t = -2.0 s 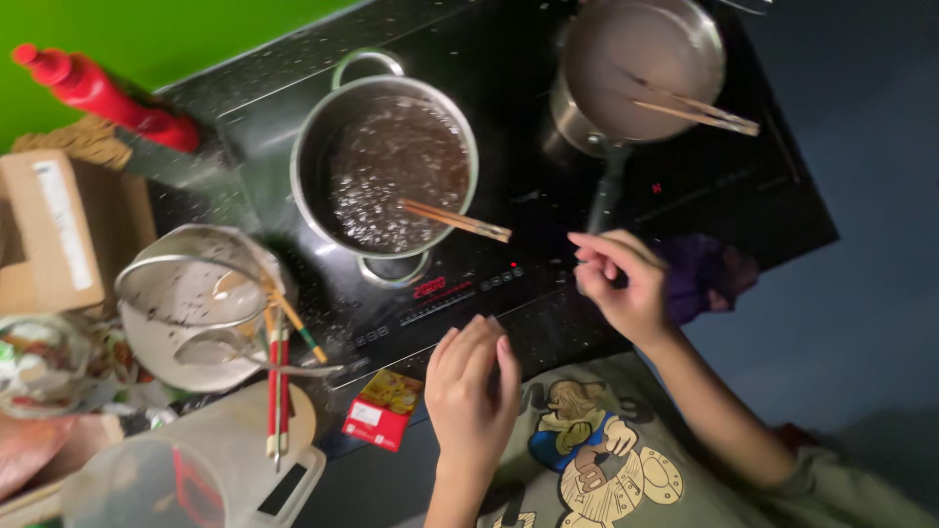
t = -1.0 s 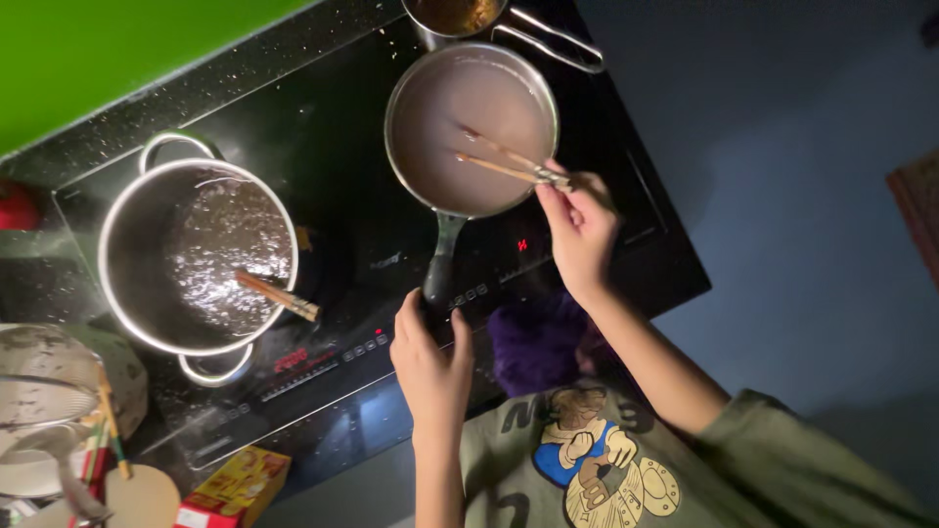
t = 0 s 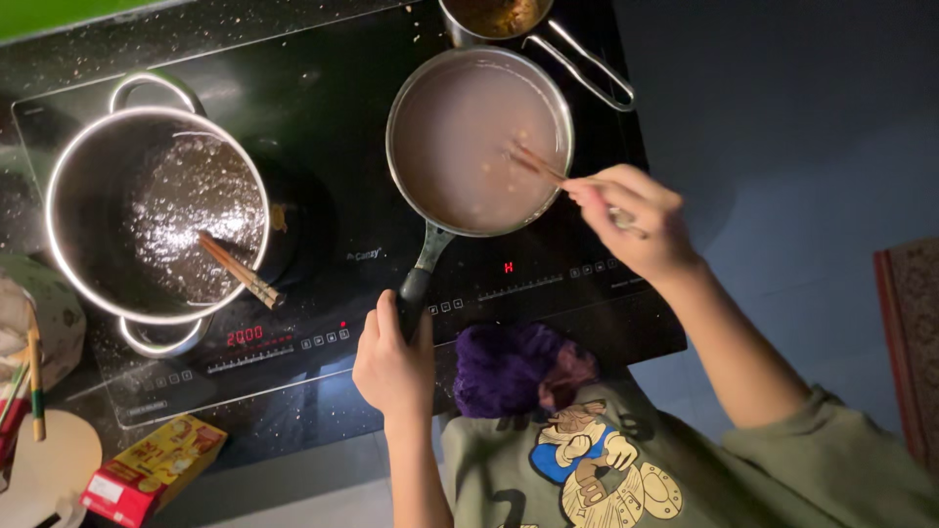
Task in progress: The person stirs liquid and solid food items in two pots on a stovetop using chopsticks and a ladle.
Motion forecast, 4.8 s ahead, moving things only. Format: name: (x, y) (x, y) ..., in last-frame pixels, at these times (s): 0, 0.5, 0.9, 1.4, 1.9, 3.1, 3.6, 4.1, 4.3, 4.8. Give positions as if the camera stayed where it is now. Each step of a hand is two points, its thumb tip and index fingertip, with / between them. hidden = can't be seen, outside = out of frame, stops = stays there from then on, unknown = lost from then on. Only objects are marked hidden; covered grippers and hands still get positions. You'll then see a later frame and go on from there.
pair of light wooden chopsticks: (572, 185) (580, 186) (571, 202) (520, 164) (553, 199) (521, 166) (493, 199) (576, 157) (585, 189) (565, 193)
right hand: (581, 189)/(570, 184) (602, 167)/(593, 184) (583, 170)/(577, 196) (526, 176)/(525, 177) (561, 175)/(550, 188) (535, 181)/(538, 180) (493, 220)/(487, 210) (562, 148)/(570, 167) (587, 148)/(578, 180) (604, 189)/(582, 191)

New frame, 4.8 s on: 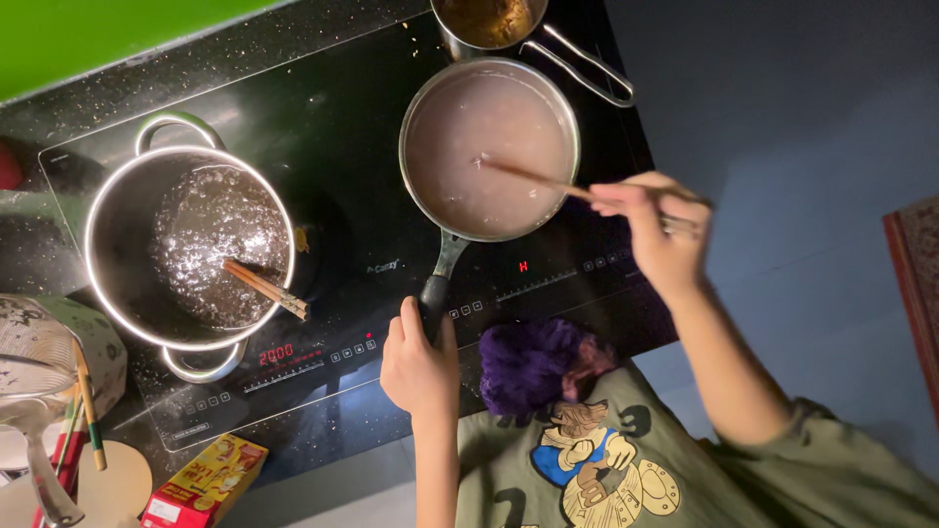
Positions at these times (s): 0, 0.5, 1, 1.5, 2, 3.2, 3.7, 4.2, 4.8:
pair of light wooden chopsticks: (584, 194) (540, 198) (595, 177) (531, 194) (598, 194) (609, 175) (620, 177) (617, 185) (577, 194)
right hand: (623, 187)/(601, 191) (542, 214)/(529, 201) (597, 148)/(581, 168) (529, 208)/(523, 208) (605, 172)/(588, 196) (646, 163)/(625, 181) (652, 162)/(632, 177) (646, 172)/(627, 185) (582, 189)/(570, 196)

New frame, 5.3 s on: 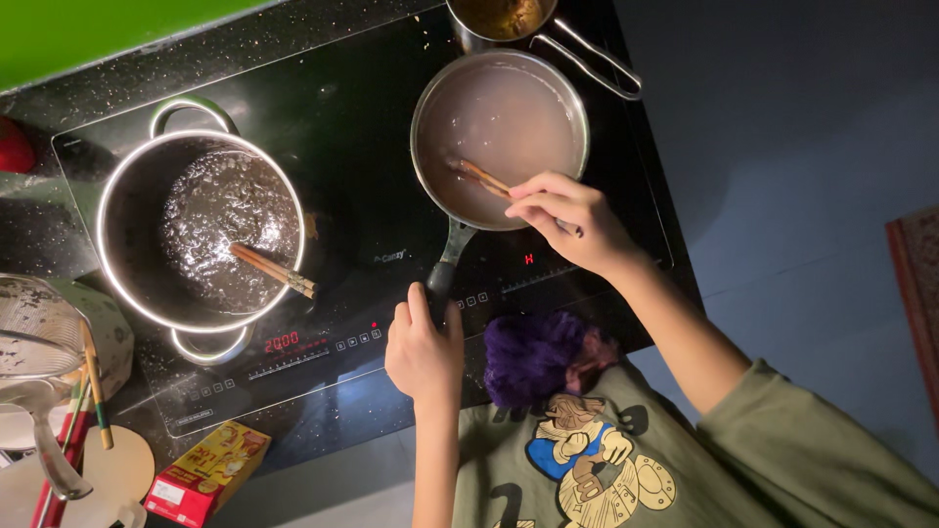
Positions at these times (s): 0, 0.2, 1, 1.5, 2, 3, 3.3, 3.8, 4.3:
pair of light wooden chopsticks: (514, 195) (521, 202) (558, 221) (554, 202) (547, 209) (526, 194) stops
pair of brown wooden chopsticks: (273, 270) (273, 270) (273, 270) (273, 270) (273, 270) (273, 270) (262, 264) (224, 303) (241, 323)
left hand: (450, 303)/(416, 286) (451, 304)/(416, 286) (448, 305)/(414, 285) (447, 306)/(412, 287) (449, 306)/(408, 287) (319, 427)/(286, 420) (283, 419)/(251, 408) (267, 413)/(239, 400) (268, 407)/(243, 395)
right hand: (521, 211)/(512, 208) (537, 219)/(528, 219) (607, 239)/(588, 243) (567, 191)/(557, 204) (530, 244)/(542, 203) (352, 341)/(346, 312) (299, 299)/(312, 254) (283, 328)/(278, 319) (273, 343)/(274, 330)

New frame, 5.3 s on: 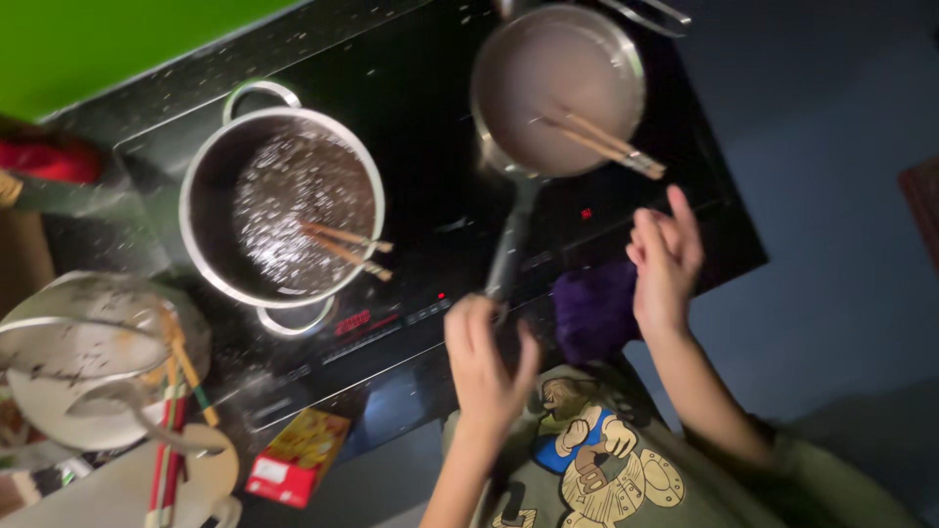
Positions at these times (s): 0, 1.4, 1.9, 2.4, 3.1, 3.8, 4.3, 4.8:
pair of light wooden chopsticks: (605, 142) (637, 168) (624, 127) (638, 167) (663, 155) (660, 145) (595, 140) (634, 141)
left hand: (527, 330)/(503, 302) (522, 275)/(486, 251) (519, 278)/(483, 251) (522, 273)/(483, 248) (522, 273)/(485, 253) (521, 275)/(485, 255) stops
right hand: (644, 220)/(669, 188) (659, 145)/(637, 161) (639, 127)/(629, 132) (657, 140)/(635, 160) (689, 118)/(662, 148) (689, 107)/(661, 138) (629, 133)/(610, 152) (659, 117)/(637, 147)

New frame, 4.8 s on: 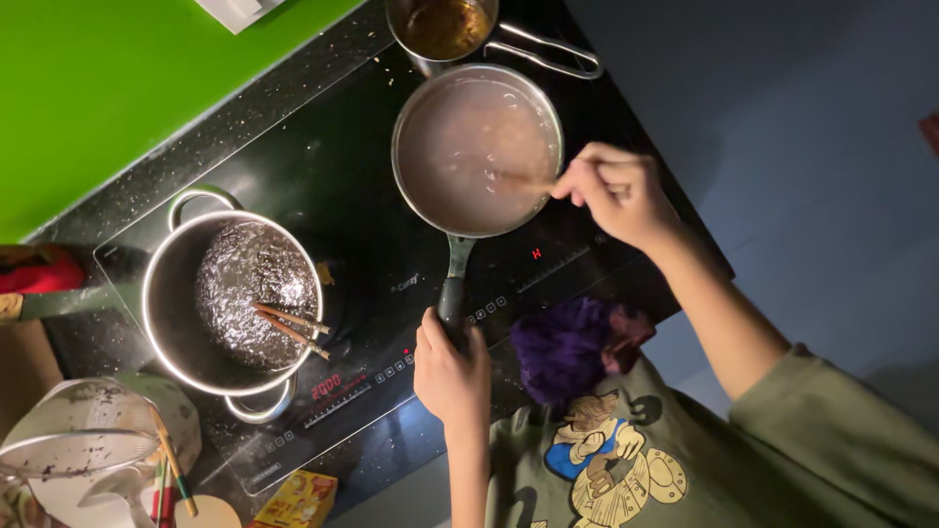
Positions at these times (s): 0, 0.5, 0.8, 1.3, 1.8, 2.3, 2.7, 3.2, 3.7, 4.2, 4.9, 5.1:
pair of light wooden chopsticks: (562, 186) (585, 171) (588, 179) (524, 209) (590, 178) (564, 201) (515, 171) (606, 171) (606, 180) (526, 226) (555, 163) (555, 163)
left hand: (471, 323)/(430, 308) (475, 327)/(433, 306) (474, 325)/(435, 306) (474, 325)/(436, 305) (470, 325)/(432, 307) (473, 325)/(433, 307) (472, 325)/(434, 306) (470, 324)/(431, 305) (470, 325)/(431, 306) (468, 324)/(432, 308) (455, 357)/(412, 341) (425, 399)/(396, 391)
right hand: (578, 165)/(564, 192) (598, 152)/(579, 175) (606, 150)/(584, 177) (534, 207)/(526, 218) (615, 144)/(593, 176) (569, 201)/(567, 208) (511, 201)/(507, 187) (603, 125)/(592, 169) (617, 172)/(613, 183) (543, 251)/(532, 241) (546, 310)/(550, 259) (474, 392)/(466, 374)

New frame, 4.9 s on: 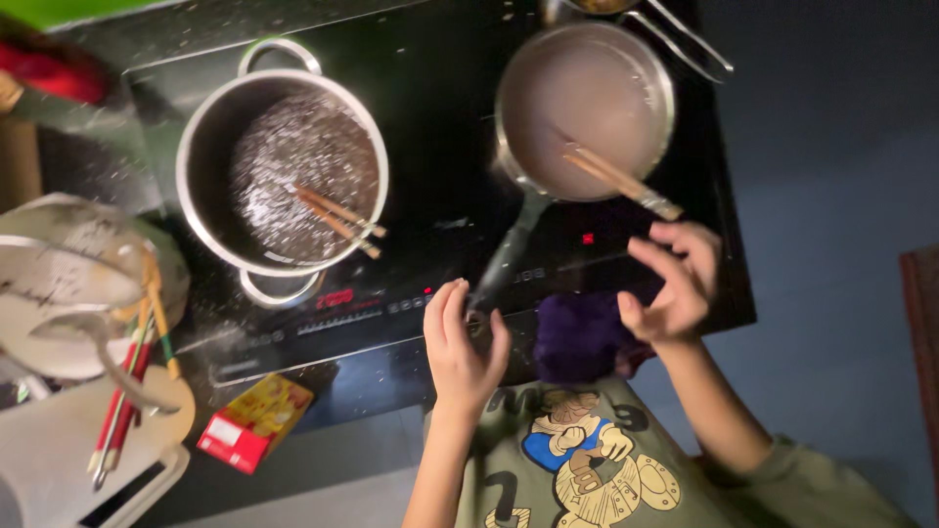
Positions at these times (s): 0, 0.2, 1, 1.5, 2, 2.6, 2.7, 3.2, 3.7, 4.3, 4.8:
metal ladle: (109, 364) (109, 364) (144, 358) (155, 363) (302, 267) (706, 253) (706, 259) (709, 221) (732, 197) (689, 195) (691, 215)
left hand: (491, 311)/(458, 281) (450, 343)/(429, 325) (269, 463)/(261, 468) (248, 474)/(244, 475) (302, 455)/(302, 456) (527, 365)/(523, 362) (545, 347)/(541, 344) (535, 304)/(514, 282) (524, 295)/(496, 275) stops
right hand: (612, 290)/(629, 241) (516, 347)/(513, 327) (182, 375)/(149, 374) (240, 402)/(224, 416) (430, 289)/(434, 302) (778, 317)/(762, 338) (758, 312)/(749, 332) (726, 274)/(735, 279) (775, 215)/(762, 231) (759, 212)/(763, 215) (770, 242)/(770, 245)

